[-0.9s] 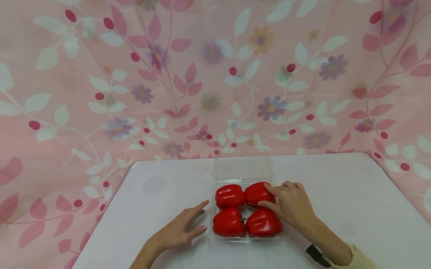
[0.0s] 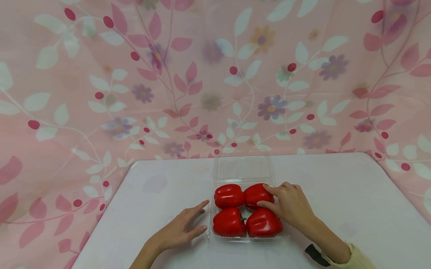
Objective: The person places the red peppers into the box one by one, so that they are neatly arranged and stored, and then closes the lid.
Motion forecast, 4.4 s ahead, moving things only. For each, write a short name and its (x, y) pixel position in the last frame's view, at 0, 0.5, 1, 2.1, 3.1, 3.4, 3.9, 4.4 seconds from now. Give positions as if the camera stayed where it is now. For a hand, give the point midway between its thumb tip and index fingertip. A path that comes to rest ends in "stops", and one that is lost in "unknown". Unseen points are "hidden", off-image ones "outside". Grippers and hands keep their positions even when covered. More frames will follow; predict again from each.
left hand: (205, 216) (205, 214) (201, 195) (207, 175) (212, 172) (211, 169) (210, 167) (209, 172)
right hand: (261, 197) (265, 195) (270, 183) (273, 168) (272, 171) (272, 168) (275, 166) (277, 172)

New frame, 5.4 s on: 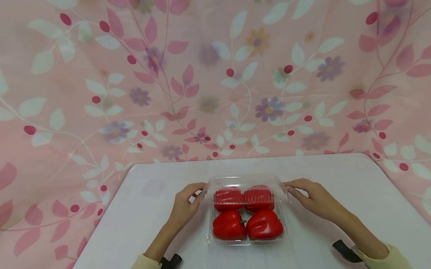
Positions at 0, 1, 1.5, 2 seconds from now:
left hand: (204, 191) (205, 220) (207, 227) unknown
right hand: (284, 191) (288, 215) (287, 221) unknown

